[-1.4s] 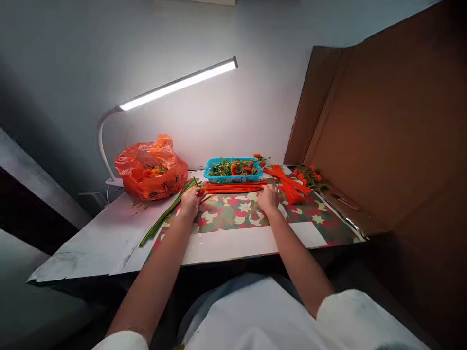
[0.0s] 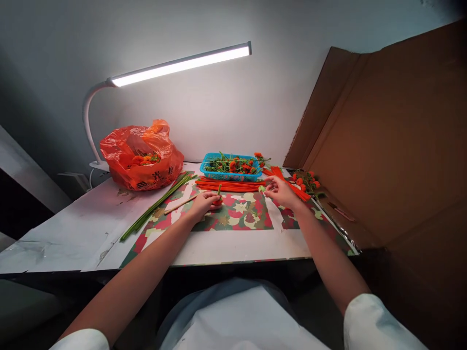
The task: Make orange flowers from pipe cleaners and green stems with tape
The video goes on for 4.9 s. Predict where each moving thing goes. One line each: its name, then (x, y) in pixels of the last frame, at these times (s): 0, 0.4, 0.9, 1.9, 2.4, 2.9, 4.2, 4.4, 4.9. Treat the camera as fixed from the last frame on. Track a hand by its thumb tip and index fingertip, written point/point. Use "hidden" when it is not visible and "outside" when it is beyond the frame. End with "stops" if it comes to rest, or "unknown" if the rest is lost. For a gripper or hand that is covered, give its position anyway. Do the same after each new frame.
orange pipe-cleaner flower with green stem: (218, 196) (214, 194) (209, 189) (215, 195) (217, 195) (216, 195) (235, 206) stops
roll of green floral tape: (263, 189) (252, 200) (241, 202) (253, 221) (261, 219) (263, 216) hidden hidden hidden
left hand: (224, 198)/(220, 198) (219, 193)/(216, 194) (213, 190)/(211, 191) (220, 194)/(217, 194) (222, 196)/(218, 195) (222, 196)/(219, 195) (235, 212)/(237, 211) (235, 209)/(235, 210) (233, 207)/(231, 207)
right hand: (266, 192)/(265, 182) (256, 192)/(251, 187) (244, 199)/(244, 193) (241, 211)/(243, 209) (254, 215)/(249, 210) (259, 207)/(260, 209) (235, 209)/(236, 209) stops

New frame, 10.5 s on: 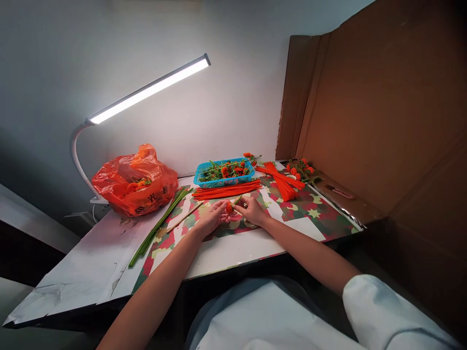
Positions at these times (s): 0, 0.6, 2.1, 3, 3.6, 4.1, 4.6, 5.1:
orange pipe-cleaner flower with green stem: (231, 207) (232, 205) (227, 217) (233, 211) (231, 208) (231, 212) (229, 208) (232, 218)
roll of green floral tape: (250, 223) (249, 222) (235, 222) (249, 223) stops
left hand: (229, 202)/(230, 205) (229, 204)/(231, 210) (229, 211)/(228, 215) (233, 209)/(230, 214) (234, 209)/(233, 208) (231, 211)/(229, 215) (234, 209)/(234, 208) (235, 216)/(232, 220)

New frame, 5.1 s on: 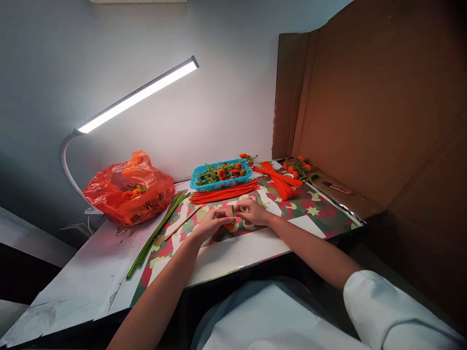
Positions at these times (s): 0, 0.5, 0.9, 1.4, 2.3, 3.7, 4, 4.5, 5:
orange pipe-cleaner flower with green stem: (231, 221) (228, 208) (232, 215) (229, 209) (228, 209) (229, 216) (227, 211) (230, 217) (226, 210)
left hand: (234, 219)/(230, 223) (232, 208)/(232, 207) (233, 215)/(229, 220) (233, 209)/(232, 210) (233, 209)/(232, 211) (231, 210)/(233, 215) (234, 210)/(233, 212) (233, 211)/(233, 213) (229, 210)/(228, 215)
right hand: (232, 214)/(236, 217) (233, 204)/(236, 208) (232, 211)/(230, 212) (233, 205)/(234, 209) (233, 205)/(232, 208) (231, 205)/(233, 210) (233, 206)/(233, 208) (234, 205)/(231, 208) (232, 207)/(228, 207)

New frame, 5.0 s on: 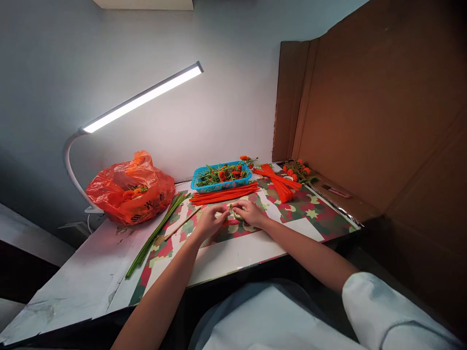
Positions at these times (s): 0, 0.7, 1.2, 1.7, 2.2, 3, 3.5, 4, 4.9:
orange pipe-cleaner flower with green stem: (226, 211) (227, 222) (228, 212) (227, 222) (227, 222) (225, 224) (225, 215) (225, 215) (224, 229)
roll of green floral tape: (248, 226) (248, 226) (249, 225) (248, 225) (240, 216) (238, 215) (239, 216) (238, 216) (240, 219)

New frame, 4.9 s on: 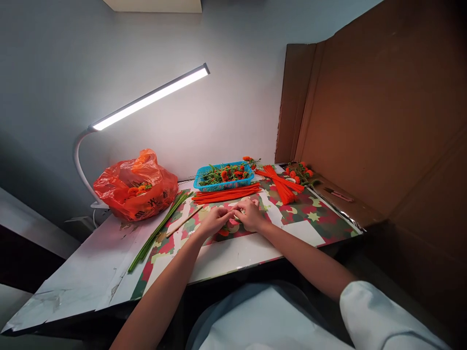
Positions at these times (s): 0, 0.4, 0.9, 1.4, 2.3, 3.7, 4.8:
orange pipe-cleaner flower with green stem: (225, 228) (230, 210) (224, 177) (221, 202) (231, 211) (233, 216) (230, 216)
left hand: (236, 215)/(231, 223) (231, 210)/(224, 219) (225, 177)/(222, 186) (220, 189)/(225, 194) (223, 211)/(224, 198) (230, 218)/(229, 213) (232, 221)/(230, 216)
right hand: (233, 211)/(231, 214) (232, 209)/(231, 214) (230, 209)/(226, 208) (234, 198)/(219, 209) (232, 214)/(230, 206) (233, 218)/(231, 220) (232, 216)/(236, 227)

